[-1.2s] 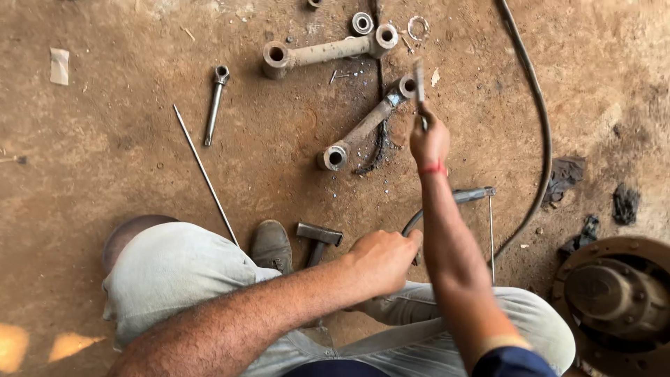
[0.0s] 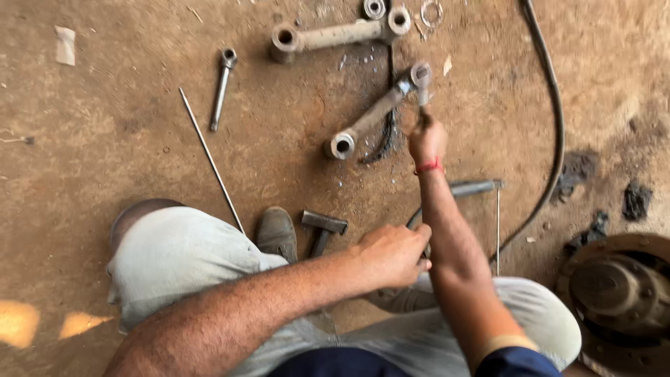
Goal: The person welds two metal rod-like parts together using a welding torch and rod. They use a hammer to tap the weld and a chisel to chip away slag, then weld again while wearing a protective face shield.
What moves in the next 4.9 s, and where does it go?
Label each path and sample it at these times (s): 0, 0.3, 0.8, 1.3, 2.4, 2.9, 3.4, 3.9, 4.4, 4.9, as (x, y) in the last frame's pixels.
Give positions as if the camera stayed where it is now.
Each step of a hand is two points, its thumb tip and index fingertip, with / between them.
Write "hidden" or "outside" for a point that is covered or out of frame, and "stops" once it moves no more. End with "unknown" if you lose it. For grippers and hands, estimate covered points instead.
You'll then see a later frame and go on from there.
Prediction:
steel chisel: (423, 96) (410, 107) (422, 100) (417, 83) (437, 102) (428, 107) (428, 107) (428, 113) (403, 134) (428, 83)
left hand: (427, 268)/(414, 243) (424, 269)/(412, 245) (423, 270)/(410, 246) (424, 269)/(411, 244) (414, 274)/(400, 250) (401, 277)/(389, 254) (399, 276)/(387, 254) (394, 275)/(384, 253) (372, 238)/(372, 215) (352, 236)/(358, 213)
right hand: (419, 115)/(418, 108) (412, 119)/(414, 112) (419, 109)/(418, 105) (417, 112)/(417, 102) (421, 122)/(424, 113) (416, 122)/(418, 114) (416, 124)/(418, 116) (417, 123)/(417, 120) (395, 142)/(395, 148) (426, 91)/(440, 99)

